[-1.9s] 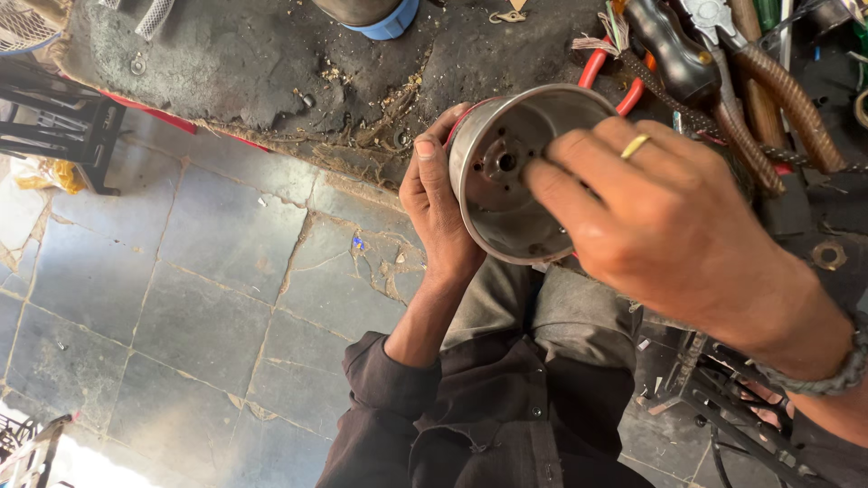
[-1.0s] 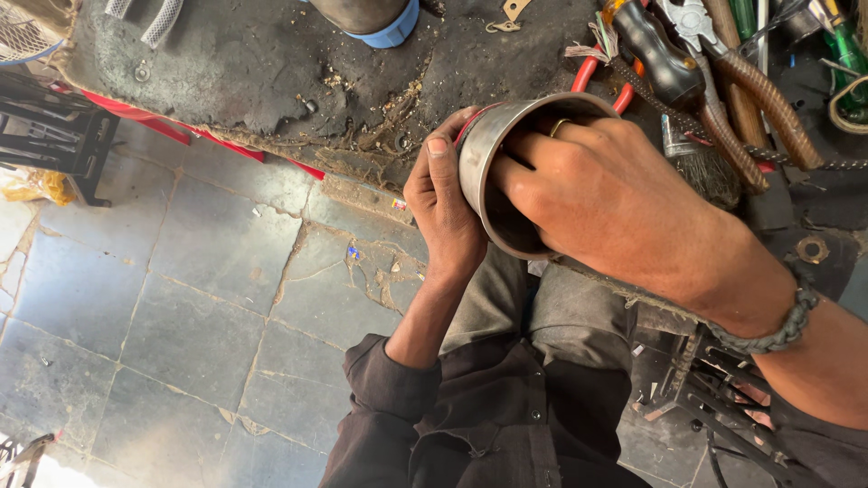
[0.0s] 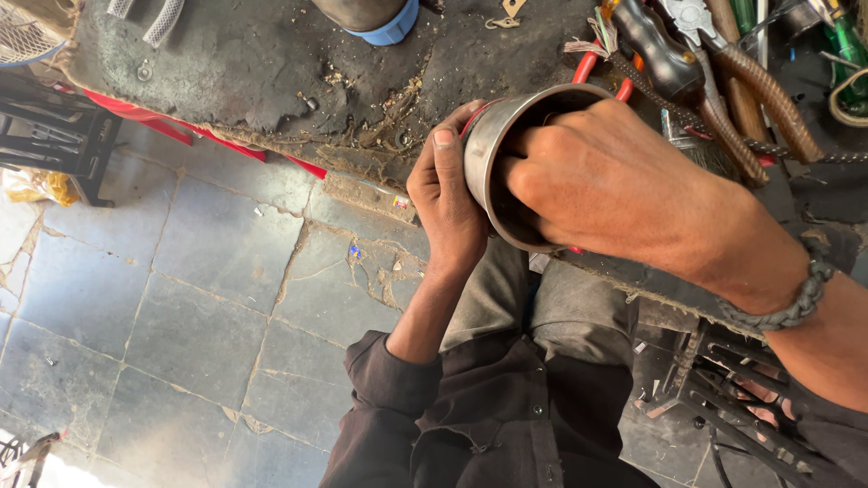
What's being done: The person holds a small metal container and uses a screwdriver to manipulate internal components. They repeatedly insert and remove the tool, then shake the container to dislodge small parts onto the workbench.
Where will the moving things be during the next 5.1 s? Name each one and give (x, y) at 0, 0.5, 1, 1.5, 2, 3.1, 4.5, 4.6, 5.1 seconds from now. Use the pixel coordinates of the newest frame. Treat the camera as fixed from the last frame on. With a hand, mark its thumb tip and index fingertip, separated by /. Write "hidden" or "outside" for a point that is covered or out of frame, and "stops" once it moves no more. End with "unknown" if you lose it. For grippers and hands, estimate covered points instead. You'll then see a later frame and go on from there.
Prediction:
steel mixer jar with red handle: (532, 164) (535, 162) (534, 161) (535, 164) (535, 165) (488, 160) (544, 164) (542, 166) (541, 158)
left hand: (442, 133)/(475, 109) (443, 132)/(479, 109) (441, 132)/(475, 108) (442, 130)/(478, 110) (443, 130)/(479, 110) (484, 179)/(447, 140) (451, 137)/(481, 113) stops
right hand: (541, 195)/(552, 184) (542, 198)/(538, 185) (553, 188)/(563, 189) (549, 198)/(563, 189) (546, 207)/(559, 194) (671, 186)/(666, 165) (570, 205)/(556, 189) (554, 199)/(539, 179) (557, 181)/(546, 172)

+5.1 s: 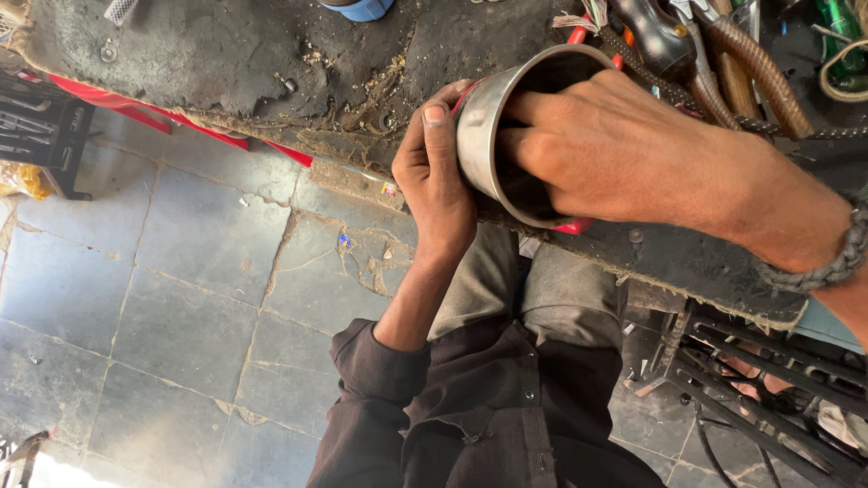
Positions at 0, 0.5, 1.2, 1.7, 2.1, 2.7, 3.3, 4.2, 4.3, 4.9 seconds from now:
steel mixer jar with red handle: (526, 134) (527, 137) (534, 142) (536, 155) (530, 164) (530, 160) (530, 150) stops
right hand: (543, 158)/(531, 148) (548, 190)/(518, 150) (559, 181)/(526, 166) (562, 211)/(557, 204) (578, 191)/(579, 157) (547, 206)/(507, 178) (535, 199)/(512, 177) (520, 171)/(517, 157) (523, 174)/(524, 159) (558, 196)/(542, 175)

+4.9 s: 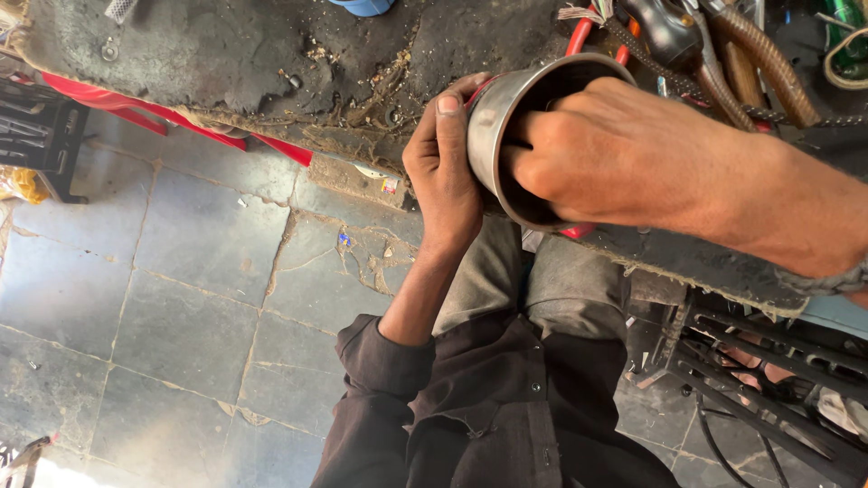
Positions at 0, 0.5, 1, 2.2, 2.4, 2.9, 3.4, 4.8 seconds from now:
steel mixer jar with red handle: (537, 140) (539, 132) (558, 133) (567, 138) (566, 138) (567, 139) (566, 139) (573, 141)
screwdriver with black and amber handle: (660, 23) (660, 23) outside (770, 149) (768, 149) (746, 224) stops
right hand: (565, 188)/(550, 168) (567, 167)/(571, 149) (649, 53)/(695, 13) (789, 194)/(854, 149) (795, 199)/(867, 151) (767, 279)/(852, 219) (757, 282)/(810, 221) (800, 257)/(823, 203)

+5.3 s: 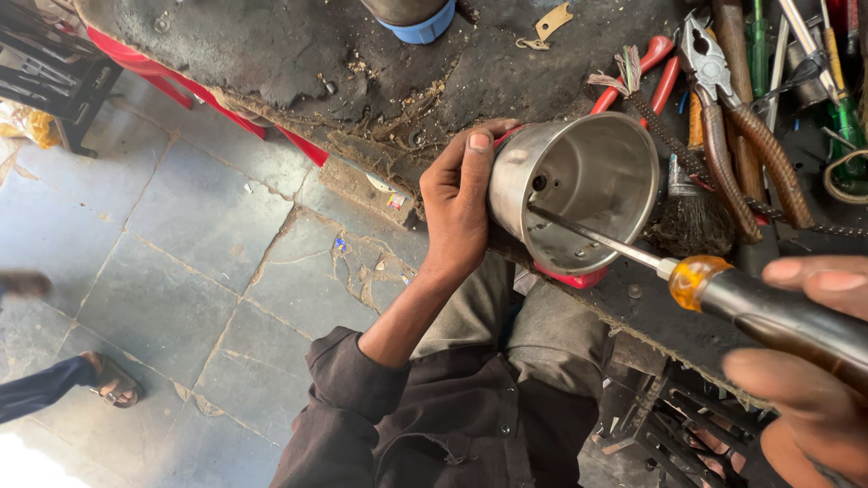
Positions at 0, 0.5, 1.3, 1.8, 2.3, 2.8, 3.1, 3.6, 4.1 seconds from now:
screwdriver with black and amber handle: (726, 296) (725, 293) (716, 310) (720, 300) (722, 298) (724, 294) (713, 308) (715, 305) (717, 295)
right hand: (760, 339)/(806, 282) (760, 342)/(795, 286) (751, 361)/(775, 308) (768, 328)/(781, 289) (758, 343)/(767, 314) (781, 321)/(802, 302) (752, 372)/(796, 332) (763, 349)/(788, 317) (742, 366)/(774, 332)

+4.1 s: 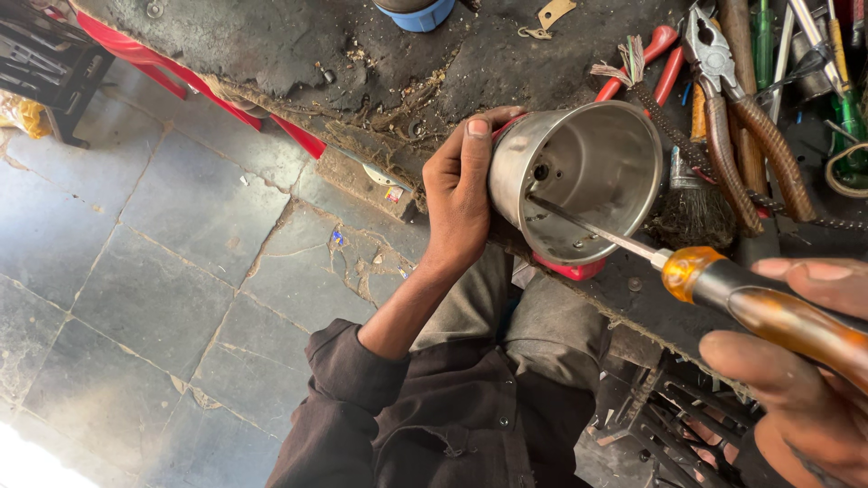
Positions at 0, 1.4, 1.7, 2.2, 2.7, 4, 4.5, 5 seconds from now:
screwdriver with black and amber handle: (719, 285) (726, 278) (727, 274) (735, 268) (729, 288) (728, 275) (731, 281) (729, 284)
right hand: (742, 355)/(776, 322) (779, 326)/(794, 301) (781, 326)/(802, 290) (786, 312)/(803, 277) (774, 323)/(799, 286) (790, 310)/(811, 277) (762, 343)/(825, 280) unknown

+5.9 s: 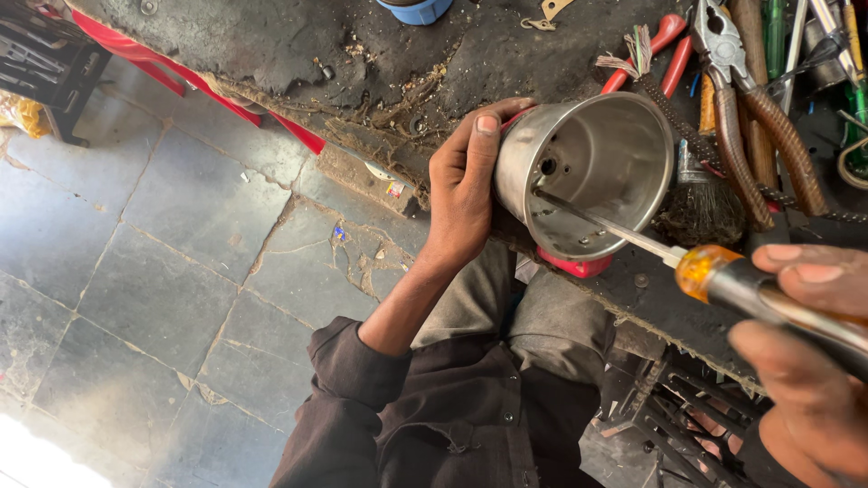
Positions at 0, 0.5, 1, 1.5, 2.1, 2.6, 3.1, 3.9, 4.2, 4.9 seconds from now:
screwdriver with black and amber handle: (730, 282) (732, 270) (734, 266) (728, 270) (728, 270) (737, 263) (726, 291) (740, 278) (727, 285) (725, 287)
right hand: (767, 340)/(790, 290) (774, 343)/(791, 297) (759, 301)/(795, 260) (775, 324)/(792, 288) (759, 331)/(775, 289) (769, 334)/(797, 280) (755, 356)/(788, 302) (779, 338)/(817, 287) (784, 335)/(796, 315) (756, 349)/(767, 319)

